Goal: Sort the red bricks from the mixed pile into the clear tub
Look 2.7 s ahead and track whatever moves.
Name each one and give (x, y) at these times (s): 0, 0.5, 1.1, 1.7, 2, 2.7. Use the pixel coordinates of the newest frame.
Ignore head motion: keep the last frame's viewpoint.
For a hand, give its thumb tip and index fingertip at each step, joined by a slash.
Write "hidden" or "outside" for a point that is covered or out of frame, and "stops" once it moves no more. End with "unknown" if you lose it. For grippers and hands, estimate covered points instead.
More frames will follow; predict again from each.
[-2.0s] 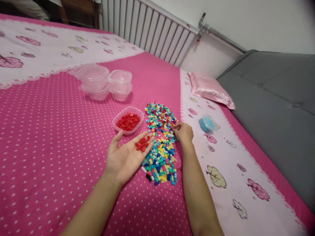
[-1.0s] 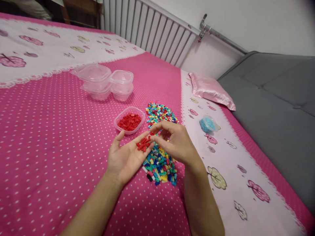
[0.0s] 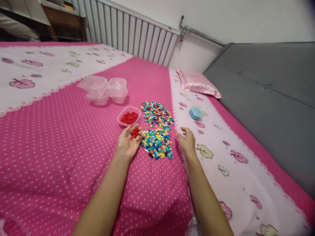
handful of red bricks: (135, 132) (133, 143) (132, 143) (129, 142) (119, 123) hidden
left hand: (131, 127)/(138, 125) (132, 133)/(136, 135) (130, 134)/(135, 134) (128, 131)/(133, 132) (113, 119)/(118, 117) (123, 98)/(128, 102)
right hand: (178, 132)/(180, 127) (180, 143)/(181, 139) (183, 144)/(181, 140) stops

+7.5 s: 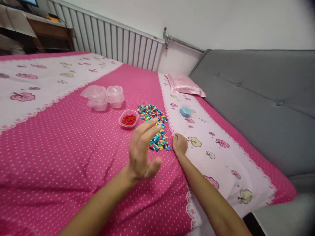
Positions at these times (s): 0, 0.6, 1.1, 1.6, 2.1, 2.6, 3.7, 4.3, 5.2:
left hand: (163, 149)/(164, 126) (150, 126)/(145, 127) (154, 121)/(153, 124) (156, 103)/(155, 110) (152, 112)/(152, 115) (146, 112)/(148, 114) (146, 108)/(148, 113) (146, 107)/(149, 111) (141, 107)/(150, 110)
right hand: (176, 136)/(175, 134) (161, 118)/(157, 121) (158, 117)/(153, 122) (160, 124)/(158, 129) (163, 119)/(161, 119) (153, 122)/(151, 117) (161, 120)/(157, 118) (163, 118)/(160, 118) (159, 118)/(157, 118)

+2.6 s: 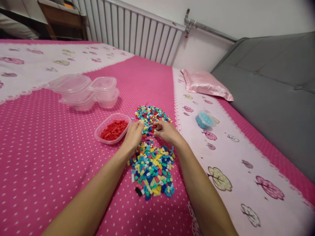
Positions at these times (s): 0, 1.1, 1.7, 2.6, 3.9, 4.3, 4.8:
left hand: (143, 121)/(146, 123) (142, 116)/(147, 121) (141, 115)/(149, 120) (133, 114)/(150, 118) (128, 114)/(145, 115) stops
right hand: (154, 134)/(153, 126) (167, 132)/(162, 129) (171, 131)/(166, 129) (164, 130)/(161, 130) (161, 128)/(158, 126) (159, 130)/(156, 128) (160, 132)/(157, 132)

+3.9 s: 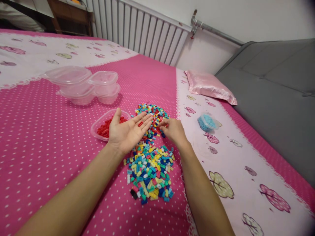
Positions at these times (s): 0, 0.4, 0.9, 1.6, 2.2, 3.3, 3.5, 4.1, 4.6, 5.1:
left hand: (127, 109)/(145, 112) (127, 110)/(145, 112) (127, 109)/(145, 112) (131, 111)/(151, 116) (128, 110)/(151, 117) (126, 110)/(145, 114) (125, 110)/(145, 114) (129, 111)/(150, 117) (129, 110)/(149, 116) (123, 109)/(144, 113)
right hand: (162, 127)/(158, 126) (159, 130)/(156, 127) (160, 131)/(157, 131) (162, 114)/(161, 113) (163, 115)/(160, 112) (163, 132)/(160, 133) (164, 126)/(161, 127) (160, 116)/(157, 114) (163, 117)/(161, 114) (157, 130)/(154, 128)

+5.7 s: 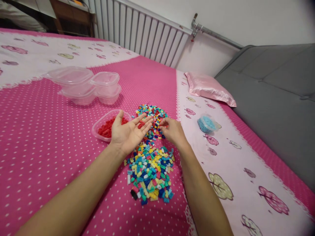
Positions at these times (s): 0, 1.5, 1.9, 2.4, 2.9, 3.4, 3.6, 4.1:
left hand: (126, 110)/(146, 114) (130, 111)/(152, 118) (123, 108)/(144, 111) (121, 107)/(142, 111) (121, 108)/(143, 111) (121, 108)/(143, 112) (122, 108)/(143, 112) (125, 110)/(146, 115)
right hand: (162, 127)/(160, 126) (160, 114)/(157, 113) (159, 126)/(154, 123) (156, 134)/(151, 129) (157, 133)/(154, 132) (158, 132)/(154, 131) (157, 134)/(153, 131) (163, 117)/(161, 113)

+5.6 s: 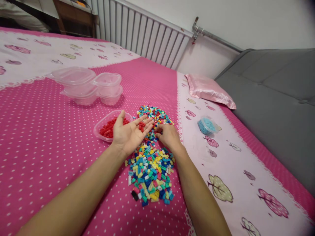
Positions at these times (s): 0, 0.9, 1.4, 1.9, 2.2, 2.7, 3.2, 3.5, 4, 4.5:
small bunch of red bricks: (141, 127) (144, 128) (145, 129) (145, 128) (140, 123) (135, 120) (136, 121) (139, 124) (144, 129) (143, 127)
left hand: (127, 111)/(146, 116) (128, 111)/(149, 117) (131, 113)/(152, 118) (130, 112)/(152, 118) (123, 106)/(146, 111) (115, 105)/(141, 109) (116, 105)/(142, 110) (121, 107)/(144, 112) (130, 111)/(151, 118) (127, 109)/(149, 116)
right hand: (157, 134)/(154, 132) (163, 117)/(161, 116) (162, 116)/(159, 115) (165, 116)/(162, 112) (160, 123)/(156, 120) (151, 132)/(147, 130) (153, 132)/(150, 129) (161, 126)/(156, 124) (167, 116)/(162, 114) (166, 116)/(162, 113)

